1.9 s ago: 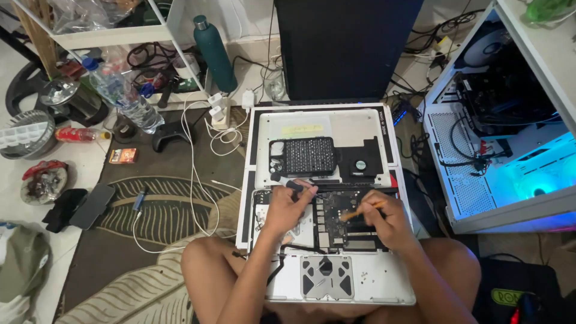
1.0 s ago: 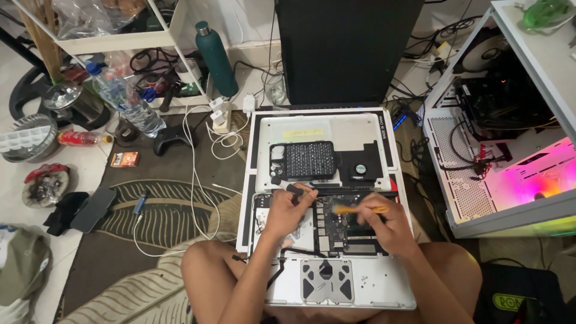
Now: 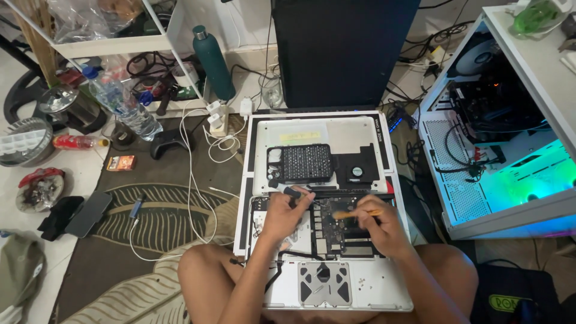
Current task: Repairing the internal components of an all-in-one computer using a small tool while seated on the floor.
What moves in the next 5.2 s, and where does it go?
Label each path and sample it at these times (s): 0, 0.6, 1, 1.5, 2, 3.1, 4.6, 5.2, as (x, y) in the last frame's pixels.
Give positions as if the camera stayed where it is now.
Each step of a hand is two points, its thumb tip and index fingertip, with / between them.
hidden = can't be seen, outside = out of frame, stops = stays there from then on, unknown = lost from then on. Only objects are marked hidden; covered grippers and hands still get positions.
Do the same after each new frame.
small orange-handled brush: (356, 213) (355, 215) (352, 217) (349, 228) (348, 229) (347, 228) (348, 231) (346, 226)
left hand: (312, 196)/(308, 213) (313, 196)/(309, 210) (312, 196)/(310, 207) (311, 197)/(311, 200) stops
right hand: (358, 210)/(352, 221) (356, 213)/(352, 223) (354, 216)/(354, 231) (350, 224)/(352, 239) (350, 223)/(352, 239) (349, 221)/(352, 239) (349, 223)/(357, 242) (349, 219)/(350, 234)

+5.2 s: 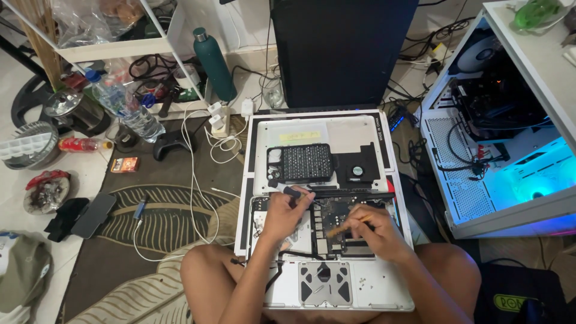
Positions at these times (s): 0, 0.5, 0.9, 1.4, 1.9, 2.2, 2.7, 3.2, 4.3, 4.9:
left hand: (311, 198)/(311, 201) (311, 196)/(311, 205) (311, 197)/(311, 203) (311, 198)/(310, 202) (310, 198)/(310, 207) (311, 197)/(308, 212) (311, 198)/(309, 205) stops
right hand: (350, 219)/(352, 235) (350, 220)/(350, 235) (351, 221)/(352, 236) (350, 218)/(354, 234) (348, 219)/(351, 233) (349, 219)/(350, 233) (346, 222)/(349, 235) (346, 223)/(345, 231) (349, 217)/(346, 226) (348, 222)/(344, 224)

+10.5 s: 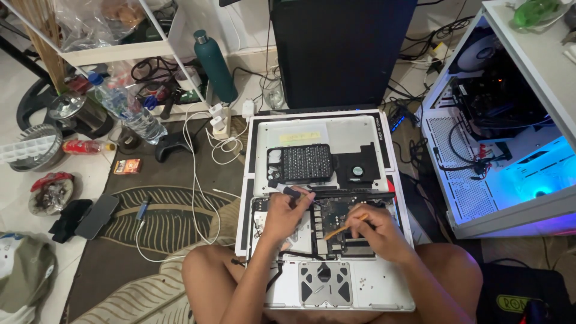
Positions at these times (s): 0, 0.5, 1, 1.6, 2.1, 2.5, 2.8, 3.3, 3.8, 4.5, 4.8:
small orange-handled brush: (346, 227) (346, 217) (344, 223) (346, 215) (345, 211) (345, 210) (345, 217) stops
right hand: (351, 218)/(347, 228) (352, 217)/(347, 225) (351, 218)/(347, 226) (353, 212)/(350, 220) (348, 216)/(344, 215) (352, 213)/(346, 214) (352, 214)/(347, 220) stops

